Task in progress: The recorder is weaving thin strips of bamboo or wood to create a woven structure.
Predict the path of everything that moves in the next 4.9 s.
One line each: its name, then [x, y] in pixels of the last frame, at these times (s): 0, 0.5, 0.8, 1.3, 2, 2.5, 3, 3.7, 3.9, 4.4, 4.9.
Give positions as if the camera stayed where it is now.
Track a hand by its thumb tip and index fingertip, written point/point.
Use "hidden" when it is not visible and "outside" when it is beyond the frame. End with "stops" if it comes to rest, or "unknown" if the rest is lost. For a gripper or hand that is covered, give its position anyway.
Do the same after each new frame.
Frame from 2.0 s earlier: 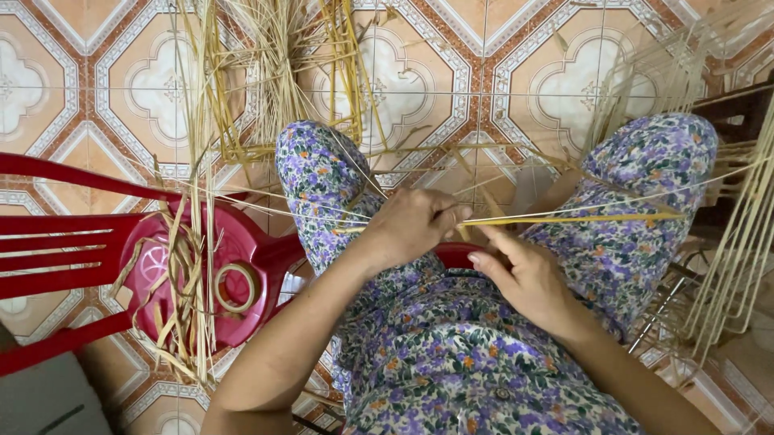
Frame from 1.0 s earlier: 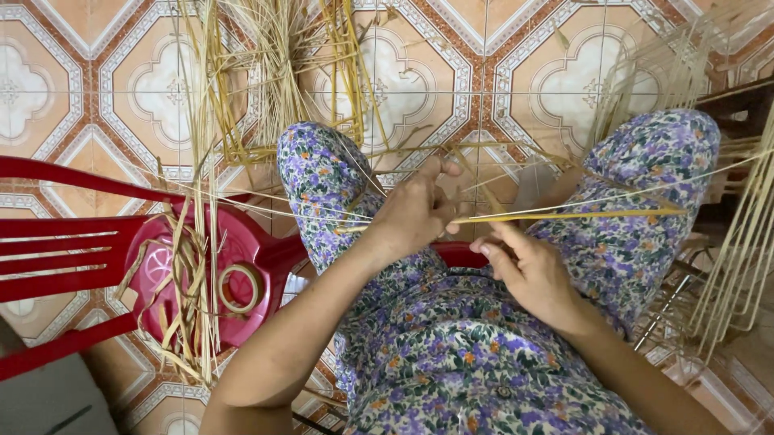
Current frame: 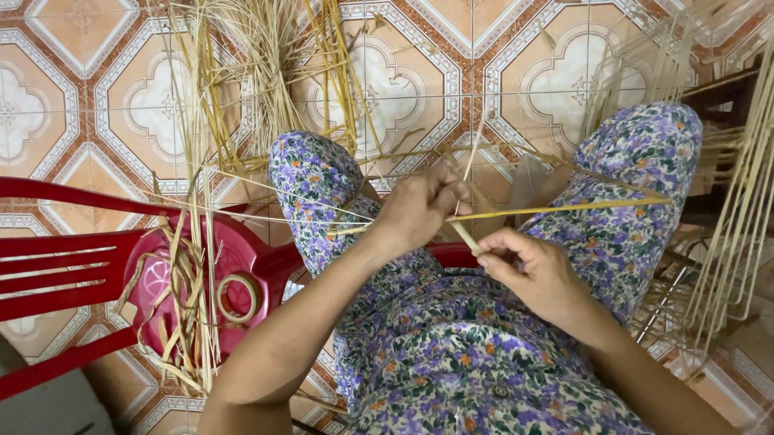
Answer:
yellow weaving frame with thin strips attached: [493, 215] [492, 217] [490, 219] [487, 216] [495, 212] [496, 218] [488, 202] [487, 203] [488, 199] [489, 185] [492, 176]
left hand: [462, 190]/[458, 198] [466, 224]/[452, 213] [460, 224]/[448, 214] [454, 221]/[445, 209] [471, 219]/[465, 199] [477, 204]/[460, 223] [463, 193]/[465, 179] [471, 197]/[457, 188] [476, 196]/[472, 198] [477, 168]/[470, 165] [258, 205]/[254, 194]
right hand: [484, 260]/[482, 250] [482, 212]/[492, 211] [476, 204]/[481, 200] [498, 209]/[504, 206] [478, 189]/[482, 188] [473, 252]/[481, 236] [481, 181]/[489, 177] [478, 179]/[483, 175] [483, 175]/[487, 168] [494, 185]/[498, 179] [511, 176]/[512, 173]

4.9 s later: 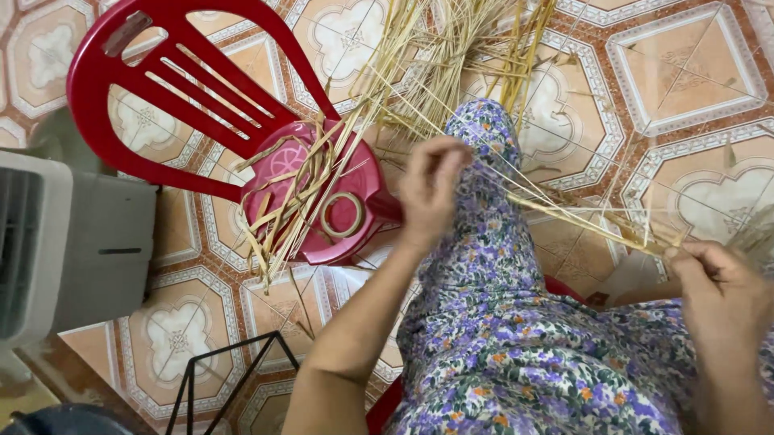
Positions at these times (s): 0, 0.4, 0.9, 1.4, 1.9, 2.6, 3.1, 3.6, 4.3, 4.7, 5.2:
yellow weaving frame with thin strips attached: [653, 249] [652, 245] [650, 243] [651, 243] [641, 248] [669, 249] [653, 261] [642, 256] [645, 255] [644, 250] [641, 248]
flat tan fiber strip: hidden hidden [278, 190] [247, 159] [638, 240] [716, 248] [743, 260] [671, 269] [667, 266] [736, 305] [683, 244]
left hand: [455, 157]/[458, 147] [292, 200]/[284, 197] [260, 186]/[266, 185] [219, 116]/[209, 74] [579, 257]/[592, 264] [639, 259]/[659, 233] [620, 251]/[629, 244] [602, 238]/[632, 229] [618, 250]/[629, 242] [614, 240]/[619, 237] [618, 237]/[611, 238]
right hand: [678, 259]/[679, 257] [687, 257]/[680, 255] [683, 253]/[678, 255] [679, 257]/[680, 255] [647, 244]/[658, 240] [696, 248]/[677, 237] outside [687, 282]/[683, 268] [672, 273]/[675, 262] [625, 277]/[635, 261] [640, 244]/[648, 233]

